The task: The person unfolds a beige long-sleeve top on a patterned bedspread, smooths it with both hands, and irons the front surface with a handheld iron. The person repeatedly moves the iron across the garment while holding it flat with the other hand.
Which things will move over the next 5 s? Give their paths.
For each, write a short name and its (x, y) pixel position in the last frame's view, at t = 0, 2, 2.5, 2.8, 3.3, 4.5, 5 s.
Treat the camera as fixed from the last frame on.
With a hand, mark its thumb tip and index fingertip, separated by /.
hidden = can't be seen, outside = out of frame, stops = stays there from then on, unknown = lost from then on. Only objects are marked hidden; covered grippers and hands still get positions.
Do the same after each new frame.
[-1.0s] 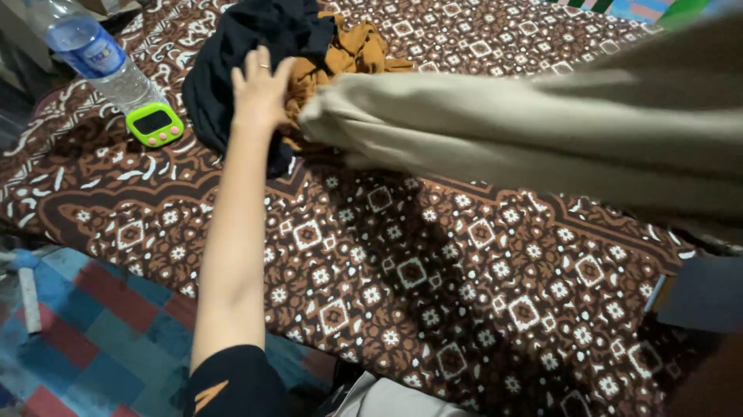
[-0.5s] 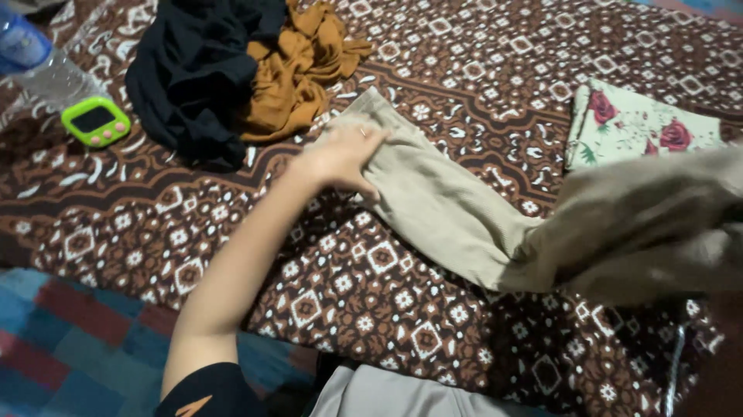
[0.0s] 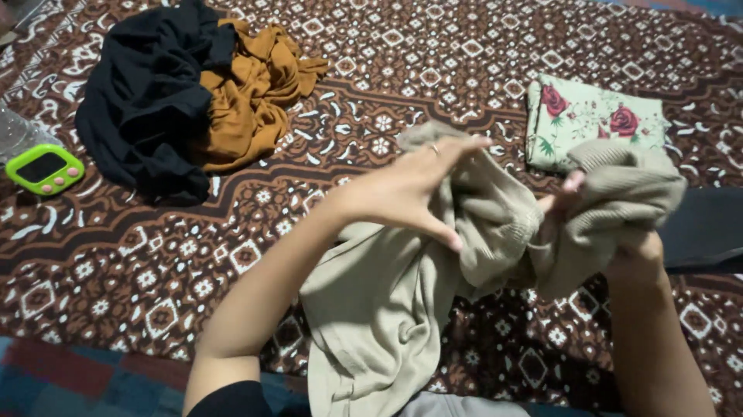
beige long-sleeve top: (464, 243) (419, 152) (391, 130) (391, 145) (390, 142) (408, 135) (433, 129)
left hand: (460, 250)/(486, 156) (220, 4)/outside (312, 5)/outside (297, 155)/(266, 159) (293, 149)/(294, 139) (299, 176)/(302, 169) (307, 203)/(297, 116)
right hand: (622, 186)/(601, 169) (652, 86)/(677, 92) (519, 43)/(551, 8) (468, 206)/(502, 220) (638, 77)/(639, 51) (537, 219)/(520, 213) (561, 217)/(580, 144)

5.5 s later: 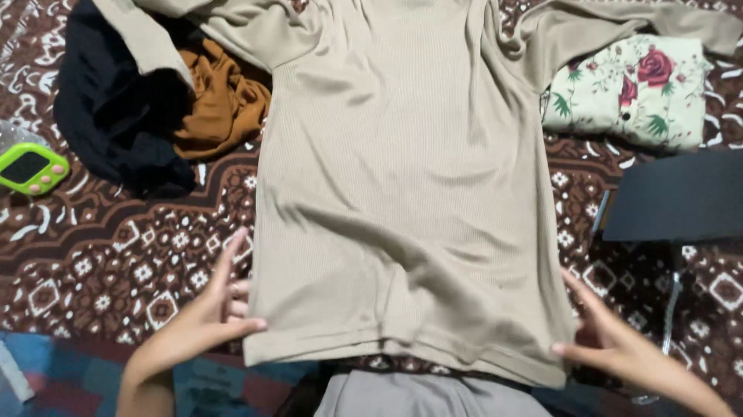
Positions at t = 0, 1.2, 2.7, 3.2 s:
beige long-sleeve top: (406, 180) (395, 177) (428, 153) (410, 170)
left hand: (263, 328)/(239, 226) (297, 48)/(288, 20) outside (306, 13)/outside
right hand: (562, 349)/(560, 272) (543, 24)/(533, 10) outside (575, 27)/(595, 15)

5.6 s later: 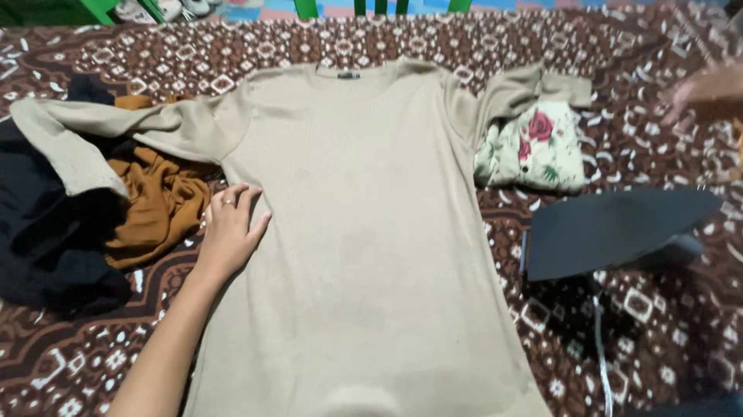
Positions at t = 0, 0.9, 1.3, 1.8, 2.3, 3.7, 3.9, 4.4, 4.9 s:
beige long-sleeve top: (360, 243) (360, 243) (360, 243) (356, 226) (357, 237) stops
blue-grey clothes iron: (618, 234) (618, 234) (618, 234) (618, 234) (618, 234) hidden (605, 219) (447, 251) (436, 177)
folded rose-print garment: (532, 148) (580, 161) (588, 166) (581, 175) stops
left hand: (270, 215)/(260, 194) (267, 221)/(258, 198) (265, 221)/(256, 198) (266, 223)/(257, 200) (266, 223)/(256, 199) (223, 214)/(201, 206) (236, 213)/(214, 212) (217, 221)/(201, 213) (242, 285)/(205, 236)
right hand: (694, 101)/(675, 132) (614, 155)/(632, 147) (617, 119)/(633, 100) (556, 108)/(555, 62) (541, 135)/(530, 124) unknown

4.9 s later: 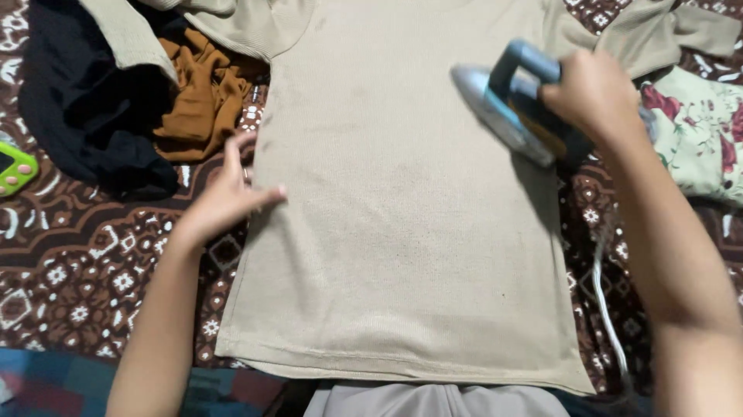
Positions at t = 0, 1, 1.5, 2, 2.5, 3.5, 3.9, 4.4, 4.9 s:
blue-grey clothes iron: (522, 107) (503, 77) (439, 293) (492, 53) (447, 106) (389, 43) (382, 5) (390, 217) (388, 72)
left hand: (287, 192)/(253, 135) (300, 243)/(293, 186) (324, 150)/(314, 116) (322, 154)/(314, 119) (322, 154)/(304, 118) (301, 145)/(293, 114) (276, 129)/(271, 100) (272, 122)/(257, 90) (269, 128)/(254, 93)
right hand: (554, 97)/(564, 92) (532, 54)/(540, 51) (477, 301)/(466, 281) (524, 31)/(528, 29) (470, 91)/(470, 79) (420, 18)/(420, 14) outside (421, 205)/(411, 186) (412, 57)/(417, 43)

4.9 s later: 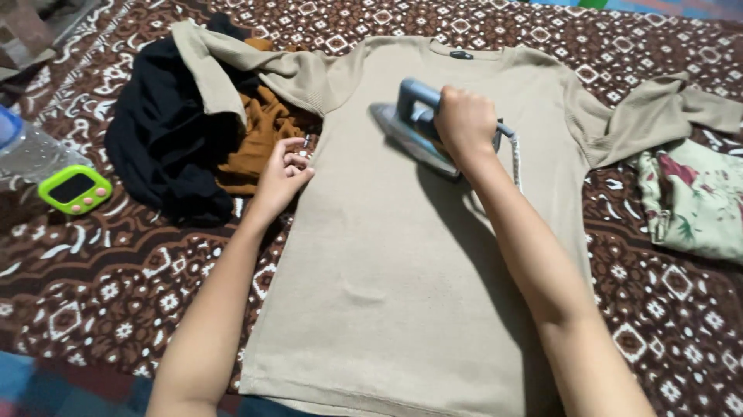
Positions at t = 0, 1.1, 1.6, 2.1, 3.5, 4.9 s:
blue-grey clothes iron: (427, 130) (373, 263) (372, 299) (390, 189) (533, 117) (568, 257)
right hand: (443, 118)/(449, 108) (403, 240)/(390, 227) (406, 285)/(402, 273) (415, 181)/(415, 166) (566, 94)/(569, 100) (610, 250)/(612, 235)

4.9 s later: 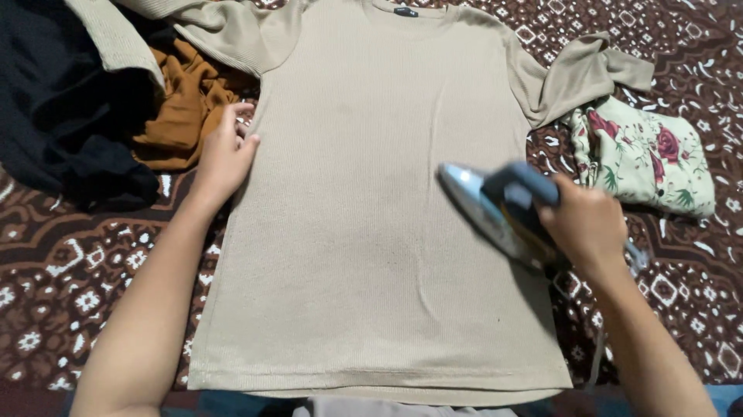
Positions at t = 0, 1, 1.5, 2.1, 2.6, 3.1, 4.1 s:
blue-grey clothes iron: (513, 214) (475, 143) (440, 281) (454, 72) (443, 95) (441, 128) (517, 252)
left hand: (254, 138)/(249, 110) (244, 137)/(231, 105) (243, 135)/(234, 103) (244, 135)/(235, 102) (244, 137)/(235, 104) stops
right hand: (549, 204)/(550, 190) (490, 141)/(495, 138) (483, 255)/(473, 257) (477, 55)/(480, 53) (470, 77)/(470, 66) (460, 117)/(460, 114) (560, 252)/(544, 234)

